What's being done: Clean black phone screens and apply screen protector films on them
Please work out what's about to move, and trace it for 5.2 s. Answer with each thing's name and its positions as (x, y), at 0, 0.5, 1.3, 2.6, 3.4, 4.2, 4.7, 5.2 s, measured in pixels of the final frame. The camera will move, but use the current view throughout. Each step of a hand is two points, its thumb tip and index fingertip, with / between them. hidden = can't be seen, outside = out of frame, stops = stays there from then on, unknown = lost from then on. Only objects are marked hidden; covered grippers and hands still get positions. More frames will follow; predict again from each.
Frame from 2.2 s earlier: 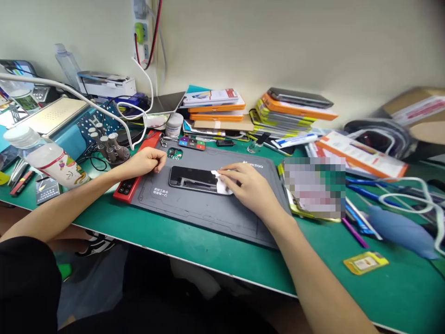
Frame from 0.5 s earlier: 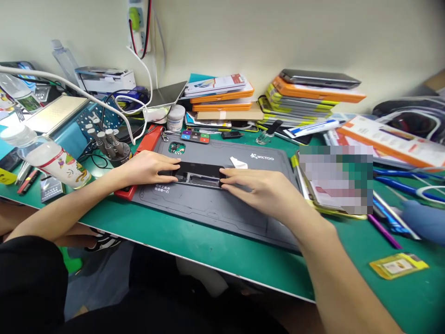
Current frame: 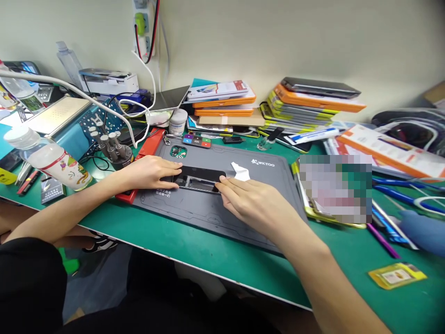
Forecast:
left hand: (176, 189)/(184, 176) (176, 188)/(184, 176) (177, 188)/(183, 178) (176, 183)/(182, 175) (178, 184)/(181, 171) (178, 188)/(187, 155) stops
right hand: (228, 191)/(218, 187) (230, 193)/(218, 183) (230, 192)/(218, 184) (217, 186)/(220, 159) (218, 185)/(222, 160) (217, 188)/(219, 162) stops

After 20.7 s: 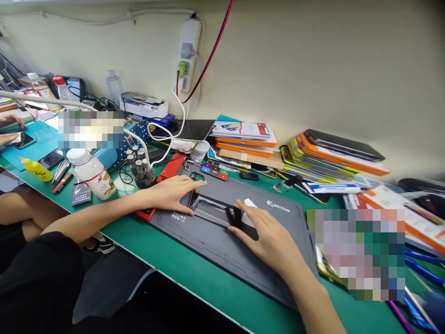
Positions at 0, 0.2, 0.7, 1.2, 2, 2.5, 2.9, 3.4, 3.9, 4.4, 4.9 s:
left hand: (193, 215)/(207, 182) (194, 215)/(206, 183) (195, 216)/(207, 185) (194, 216)/(205, 185) (193, 214)/(207, 184) (193, 213)/(202, 188) (194, 209)/(198, 185) (191, 213)/(197, 189) (194, 214)/(200, 192) stops
right hand: (231, 226)/(235, 199) (230, 226)/(234, 200) (232, 228)/(233, 202) (231, 227)/(233, 203) (230, 224)/(232, 198) (227, 221)/(228, 197) (228, 221)/(230, 195) (227, 221)/(230, 196) (230, 223)/(232, 195) (233, 225)/(234, 197) (242, 221)/(241, 197)

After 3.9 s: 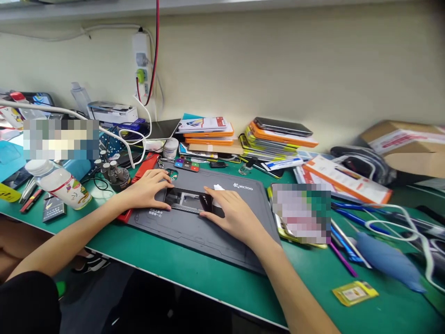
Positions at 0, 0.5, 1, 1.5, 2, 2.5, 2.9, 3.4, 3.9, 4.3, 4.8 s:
white cleaning wipe: (218, 192) (218, 192) (218, 192) (219, 196) (205, 207) (201, 211) (192, 208) (208, 217) (209, 216) (210, 211) (199, 212)
left hand: (170, 210)/(174, 188) (171, 209)/(176, 188) (169, 208)/(175, 187) (169, 208)/(175, 185) stops
right hand: (202, 211)/(201, 186) (206, 212)/(203, 187) (211, 207)/(209, 186) (222, 198)/(214, 193) (207, 205)/(205, 204) (202, 213)/(200, 213) (196, 213)/(188, 210) (212, 214)/(208, 219) (213, 212)/(211, 220) (214, 208)/(212, 216) (203, 211)/(201, 218)

